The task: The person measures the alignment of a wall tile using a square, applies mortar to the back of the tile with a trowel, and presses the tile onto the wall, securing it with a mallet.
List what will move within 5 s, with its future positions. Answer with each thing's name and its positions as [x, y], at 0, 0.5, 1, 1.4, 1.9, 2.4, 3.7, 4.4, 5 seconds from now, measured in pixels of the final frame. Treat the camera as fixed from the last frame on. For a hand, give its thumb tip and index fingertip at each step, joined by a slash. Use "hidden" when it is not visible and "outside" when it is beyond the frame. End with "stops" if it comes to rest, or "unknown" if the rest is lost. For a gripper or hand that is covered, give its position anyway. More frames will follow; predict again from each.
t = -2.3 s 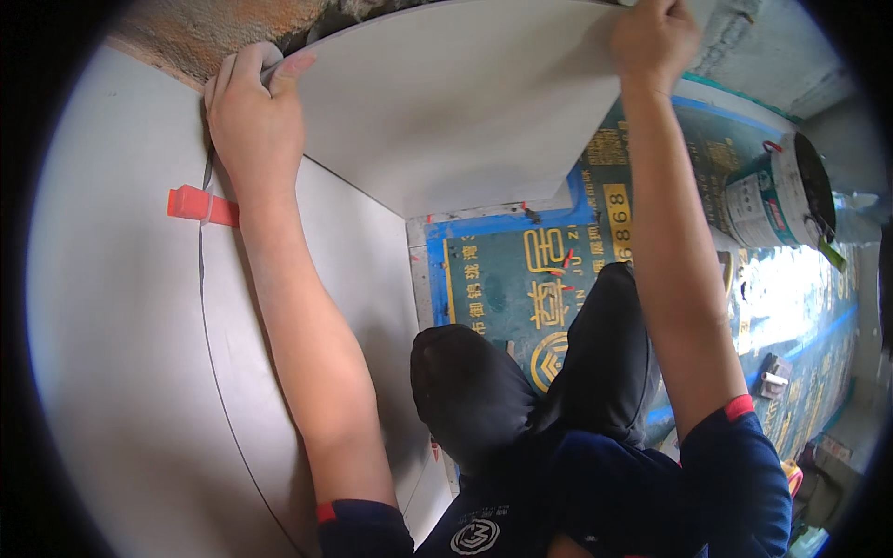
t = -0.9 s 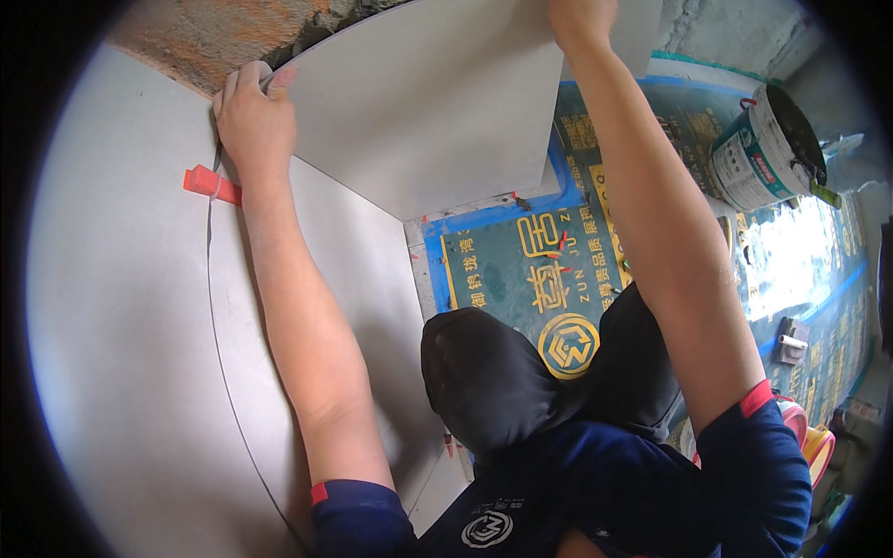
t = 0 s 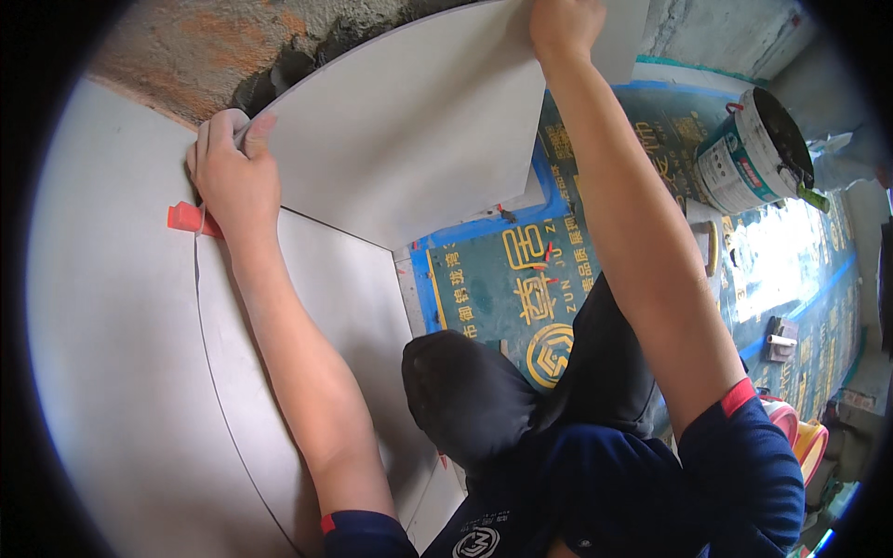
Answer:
large grey wall tile: [407, 123] [415, 136] [483, 188] [498, 258] [536, 299] [544, 312] hidden hidden hidden
green-handled trowel: [804, 191] [804, 191] [804, 191] [804, 191] [804, 191] [804, 191] [794, 164] [778, 154] [796, 152]
left hand: [268, 116]/[245, 121] [272, 143]/[245, 147] [313, 303]/[288, 300] [364, 415]/[335, 431] [461, 474]/[468, 407] [501, 494]/[523, 417] unknown
right hand: outside outside/[556, 1] [628, 75]/[645, 106] [661, 172]/[664, 183] [685, 277]/[692, 279] [700, 310]/[707, 304] [797, 170]/[798, 171] [797, 176]/[796, 166] [807, 173]/[807, 172]

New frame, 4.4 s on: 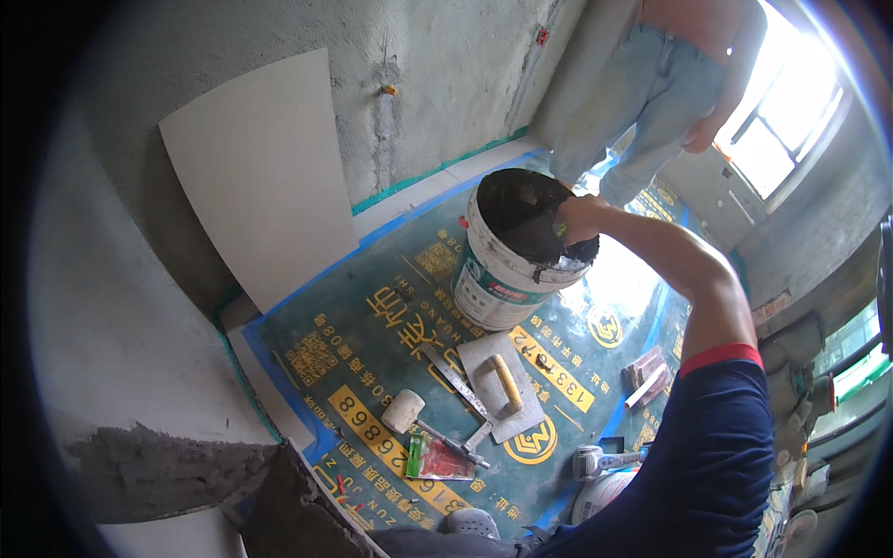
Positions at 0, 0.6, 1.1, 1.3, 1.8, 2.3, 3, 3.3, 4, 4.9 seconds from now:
green-handled trowel: [544, 232] [567, 213] [258, 421] [277, 553] [246, 532] [259, 521] [250, 534] outside [236, 538] [268, 533]
right hand: [578, 241]/[575, 226] [589, 231]/[589, 227] [359, 445]/[327, 412] [319, 527]/[290, 523] [269, 531]/[253, 485] [257, 509]/[261, 479] [239, 516]/[258, 510] [240, 542]/[256, 530] [226, 517]/[234, 515] [276, 521]/[273, 495]

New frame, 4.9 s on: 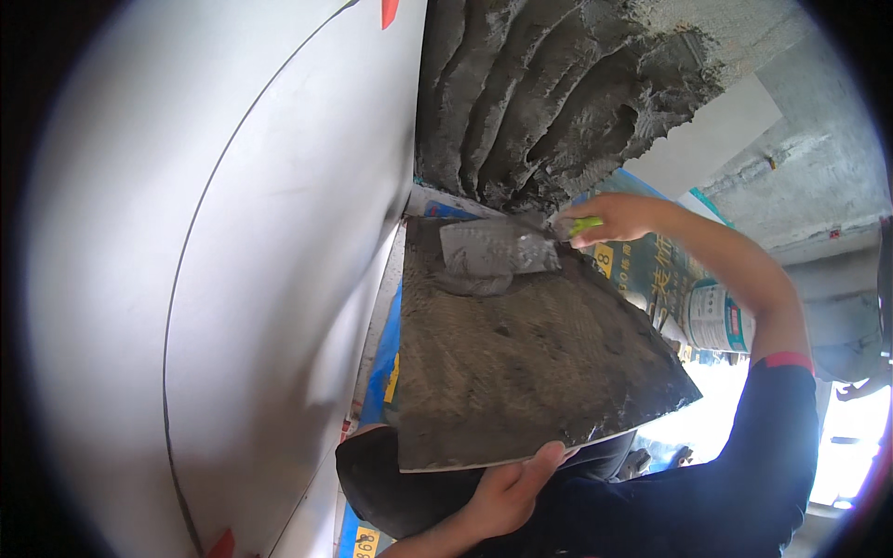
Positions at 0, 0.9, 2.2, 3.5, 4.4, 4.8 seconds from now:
green-handled trowel: [527, 244] [467, 213] [498, 252] [595, 246] [477, 250] [510, 401]
left hand: [551, 454]/[574, 450] [545, 451]/[563, 446] [552, 446]/[569, 457] [557, 469]/[571, 419] [566, 465]/[572, 397] [556, 470]/[565, 400]
right hand: [572, 247]/[565, 233] [467, 186]/[496, 200] [522, 225]/[568, 251] [601, 210]/[612, 253] [493, 214]/[529, 243] [555, 289]/[603, 331]

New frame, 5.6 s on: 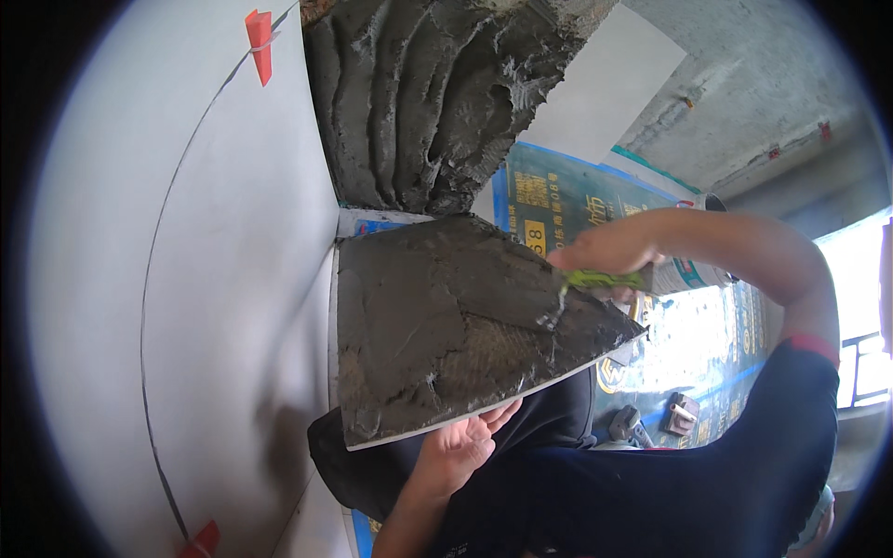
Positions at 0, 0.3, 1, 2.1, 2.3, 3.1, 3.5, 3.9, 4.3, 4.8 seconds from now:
large grey wall tile: [453, 324] [450, 323] [468, 315] [481, 316] [482, 311] [467, 316] [457, 317] [455, 318] [451, 324] [449, 323]
green-handled trowel: [537, 300] [622, 305] [573, 234] [530, 227] [519, 220] [480, 227] [475, 228] [470, 222] [458, 244] [540, 346]
left hand: [499, 439]/[489, 369] [493, 446]/[488, 375] [478, 453]/[469, 371] [449, 451]/[458, 379] [453, 449]/[469, 386] [488, 426]/[495, 394] [496, 417]/[494, 376] [498, 415]/[495, 376] [494, 422]/[496, 381] [489, 424]/[481, 390]
right hand: [553, 256]/[584, 293] [641, 241]/[691, 276] [595, 217]/[609, 243] [538, 214]/[562, 234] [526, 213]/[544, 228] [483, 203]/[513, 219] [478, 210]/[515, 220] [474, 197]/[509, 215] [468, 219]/[510, 230] [563, 279]/[603, 283]

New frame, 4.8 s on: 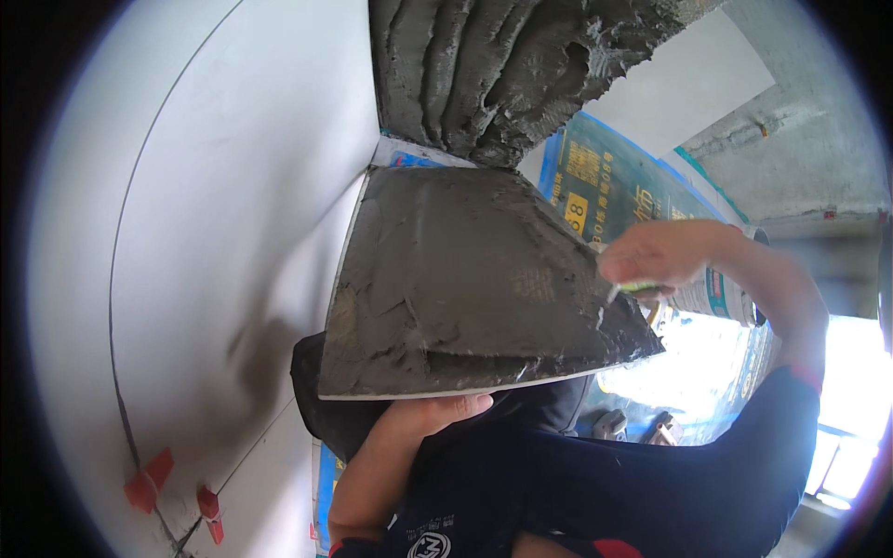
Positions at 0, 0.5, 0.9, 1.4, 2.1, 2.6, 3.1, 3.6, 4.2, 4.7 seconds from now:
large grey wall tile: [467, 282] [463, 280] [460, 279] [452, 279] [454, 278] [467, 279] [549, 275] [525, 271] [497, 268] [462, 271]
green-handled trowel: [558, 335] [580, 443] [379, 326] [355, 480] [543, 424] [771, 284] [783, 303] [768, 312] [758, 284] [528, 366]
left hand: [480, 400]/[482, 362] [490, 391]/[509, 370] [497, 391]/[512, 367] [496, 395]/[513, 373] [485, 397]/[508, 357] [489, 411]/[505, 369] [453, 412]/[494, 351] unknown
right hand: [604, 271]/[642, 288] [663, 343]/[679, 341] [433, 239]/[532, 257] [417, 323]/[553, 356] [666, 400]/[672, 421] [802, 322]/[789, 317] [766, 342]/[769, 335] [775, 339]/[779, 339] [770, 341]/[753, 333] [598, 444]/[595, 403]

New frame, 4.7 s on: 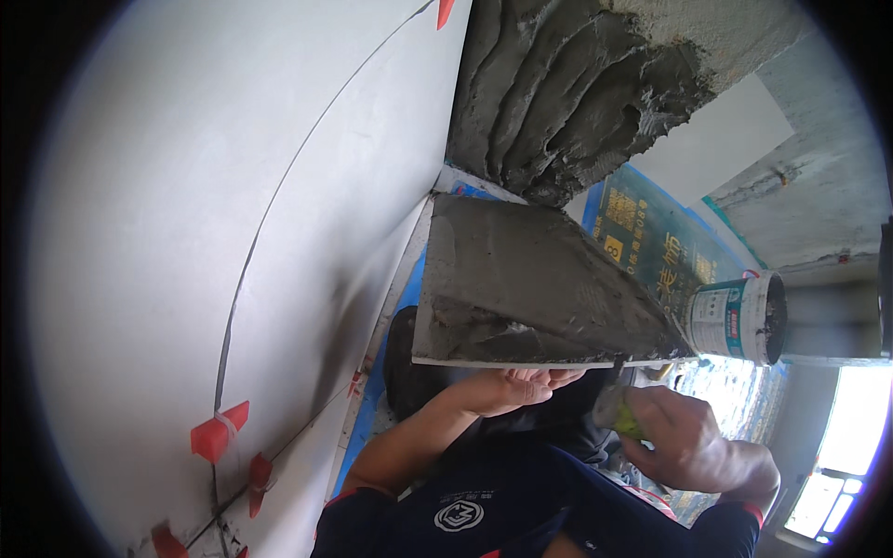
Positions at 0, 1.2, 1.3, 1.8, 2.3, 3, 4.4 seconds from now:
large grey wall tile: [527, 286] [570, 259] [573, 257] [613, 247] [623, 201] [583, 146] [572, 114]
green-handled trowel: [579, 365] [789, 376] [773, 369] [776, 327] [764, 359] stops
left hand: [549, 396]/[576, 350] [543, 377]/[578, 301] [544, 371]/[568, 286] [560, 325]/[589, 276] [575, 239]/[586, 211] [470, 138]/[422, 131] [491, 80]/[452, 76]
right hand: [631, 437]/[633, 396] [775, 400]/[783, 390] [773, 392]/[777, 384] [756, 345]/[760, 341] [678, 231]/[695, 220] [671, 179]/[682, 190] [677, 163]/[686, 180]

